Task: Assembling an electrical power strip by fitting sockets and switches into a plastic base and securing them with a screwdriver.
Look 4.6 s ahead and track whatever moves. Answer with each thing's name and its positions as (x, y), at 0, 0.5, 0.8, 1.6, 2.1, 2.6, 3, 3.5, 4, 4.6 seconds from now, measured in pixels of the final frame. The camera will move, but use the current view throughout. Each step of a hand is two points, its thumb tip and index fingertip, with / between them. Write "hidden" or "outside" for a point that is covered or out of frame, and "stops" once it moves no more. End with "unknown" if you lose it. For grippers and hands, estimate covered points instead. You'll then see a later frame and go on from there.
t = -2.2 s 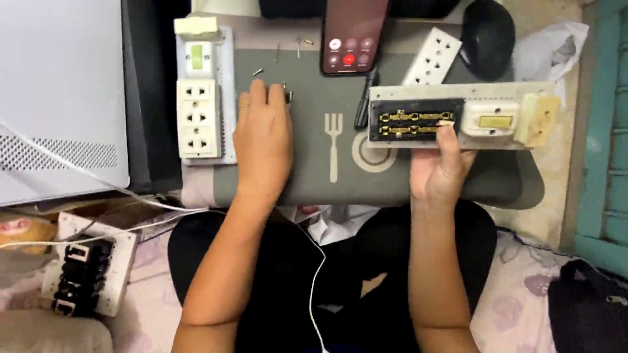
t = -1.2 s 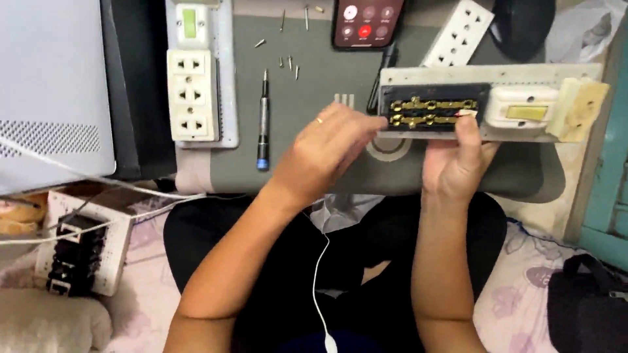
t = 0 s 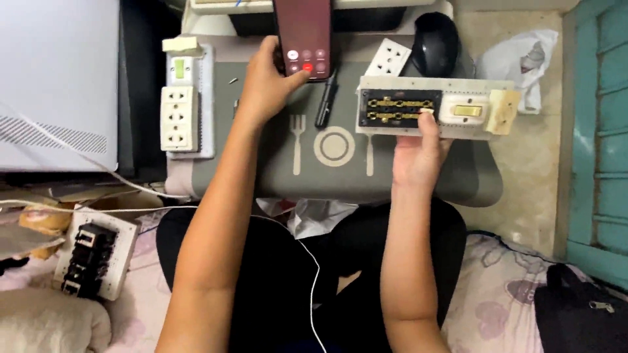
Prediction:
power strip base with open black socket and switch: (436, 108) (435, 107) (432, 109) (428, 109) (427, 108) (429, 108) (429, 103) (416, 106) (420, 109) (380, 112)
left hand: (307, 73)/(292, 55) (306, 67)/(296, 50) (303, 77)/(273, 40) unknown
right hand: (423, 115)/(453, 92) (421, 115)/(454, 92) (421, 108)/(449, 92) (411, 114)/(455, 86) (410, 116)/(450, 87) (412, 114)/(455, 85) (413, 105)/(443, 89) (404, 113)/(429, 93) (401, 120)/(437, 95) (366, 130)/(396, 98)

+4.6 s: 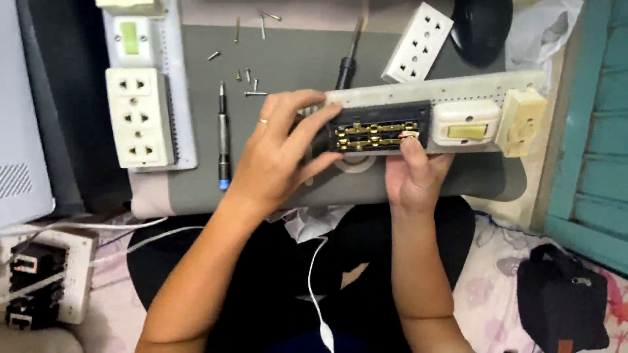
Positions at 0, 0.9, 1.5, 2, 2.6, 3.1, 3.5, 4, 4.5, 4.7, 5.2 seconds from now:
power strip base with open black socket and switch: (434, 119) (428, 114) (435, 119) (435, 117) (447, 113) (433, 117) (432, 115) stops
left hand: (342, 144)/(333, 106) (339, 144)/(330, 107) (337, 141)/(333, 105) (340, 141)/(336, 102) (240, 97)/(245, 75) (338, 143)/(336, 105) (342, 147)/(339, 106) stops
right hand: (406, 137)/(444, 93) (413, 132)/(437, 90) (409, 136)/(444, 92) (414, 135)/(445, 90) (424, 132)/(455, 93) (407, 137)/(440, 93) (411, 136)/(436, 90) (406, 138)/(433, 93) stops

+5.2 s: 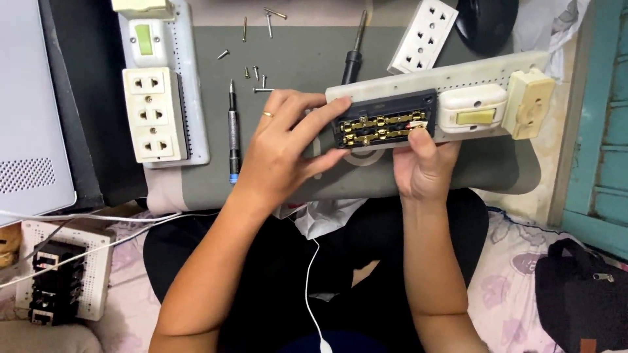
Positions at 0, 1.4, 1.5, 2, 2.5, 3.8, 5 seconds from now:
power strip base with open black socket and switch: (437, 102) (454, 97) stops
left hand: (349, 141)/(343, 99) (177, 86)/(188, 70) (210, 95)/(216, 80) (207, 80)/(227, 56) (239, 78)/(245, 74) (252, 69)/(246, 68) (227, 69)/(240, 55)
right hand: (411, 128)/(441, 82) (429, 113)/(464, 73) (431, 113)/(462, 73) (431, 114)/(459, 74) stops

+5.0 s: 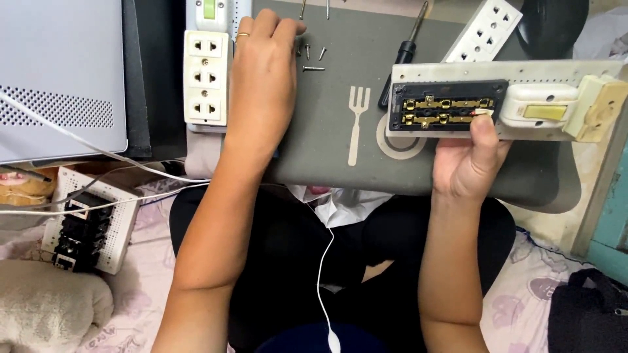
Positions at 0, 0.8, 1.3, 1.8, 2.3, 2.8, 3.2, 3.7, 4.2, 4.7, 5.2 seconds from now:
power strip base with open black socket and switch: (504, 101) (512, 104) (508, 102) (510, 102) (509, 106) (509, 105) (507, 103) (497, 102) (495, 107) (516, 111) (516, 105)
black-handled screwdriver: (405, 53) (405, 53) (405, 53) (405, 53) (405, 53) (405, 53) (405, 53) (405, 53) (405, 53) (405, 53) (385, 80)
precision screwdriver with blue cap: (282, 110) (282, 110) (282, 110) (282, 110) (282, 110) (282, 110) (282, 110) (302, 95) (296, 125) stops
short silver screw: (307, 51) (366, 91) (413, 123) (411, 122) (406, 119) (405, 119) (399, 117) (397, 118) (395, 121) (410, 114) (406, 116)
left hand: (283, 45)/(298, 33) (402, 114)/(394, 113) (413, 117)/(401, 117) (408, 114)/(399, 120) (403, 117)/(403, 109) (403, 117)/(401, 108) (281, 133)/(279, 96) (277, 139)/(280, 111) outside/(351, 351) (388, 104)/(379, 85) (366, 102)/(350, 95)
right hand: (477, 118)/(512, 79) (484, 116)/(522, 83) (484, 116)/(523, 83) (484, 116)/(525, 85) (482, 113)/(515, 85) (485, 110)/(520, 83) (484, 111)/(526, 86) (478, 110)/(527, 74) (478, 113)/(528, 72) (494, 112)/(545, 90) (493, 110)/(544, 92)

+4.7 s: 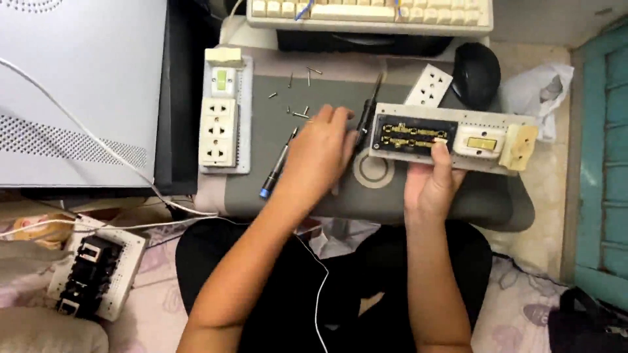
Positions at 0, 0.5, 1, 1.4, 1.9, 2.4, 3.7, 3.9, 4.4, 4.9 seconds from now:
power strip base with open black socket and switch: (452, 138) (451, 134) (440, 133) (440, 132) (439, 131) (438, 130) (437, 147) (431, 146) (425, 143) (423, 139)
black-handled screwdriver: (369, 110) (355, 122) (333, 137) (345, 152) (360, 153) (359, 151) (338, 154) (332, 159) (325, 167) (325, 165)
short silver screw: (376, 146) (372, 148) (365, 155) (365, 157) (363, 155) (363, 155) hidden hidden hidden hidden
left hand: (355, 138)/(347, 124) (339, 138)/(326, 133) (341, 136)/(337, 119) (350, 155)/(334, 138) (359, 154)/(362, 150) (356, 156)/(358, 146) (331, 160)/(336, 154) (326, 168)/(327, 152) (316, 171)/(322, 165) (321, 171)/(321, 166)
right hand: (437, 140)/(470, 122) (435, 139)/(470, 124) (424, 139)/(463, 120) (423, 139)/(462, 121) (418, 139)/(461, 122) (418, 141)/(462, 120) (404, 151)/(461, 139) (400, 152)/(457, 139) (388, 152)/(450, 135) (386, 153)/(442, 132)

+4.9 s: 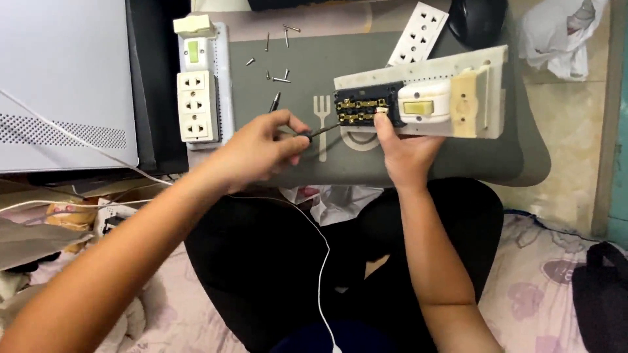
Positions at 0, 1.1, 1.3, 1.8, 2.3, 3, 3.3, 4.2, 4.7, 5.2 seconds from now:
power strip base with open black socket and switch: (414, 96) (416, 86) (415, 81) (409, 74) (413, 71) (409, 67) stops
black-handled screwdriver: (307, 135) (309, 132) (329, 123) (310, 135) (308, 139) (309, 131) (327, 122) (330, 126) (329, 129) (309, 134)
left hand: (303, 142)/(305, 137) (307, 138)/(311, 132) (297, 136)/(313, 128) (308, 144)/(316, 133) (308, 143)/(316, 135) (303, 136)/(303, 131) (296, 139)/(309, 132) (300, 139)/(311, 128) (306, 143)/(315, 133) (313, 140)/(320, 135)
right hand: (376, 116)/(435, 86) (371, 115)/(409, 78) (371, 112)/(414, 74) (371, 111)/(406, 73) (374, 107)/(413, 69) (371, 107)/(409, 68) stops

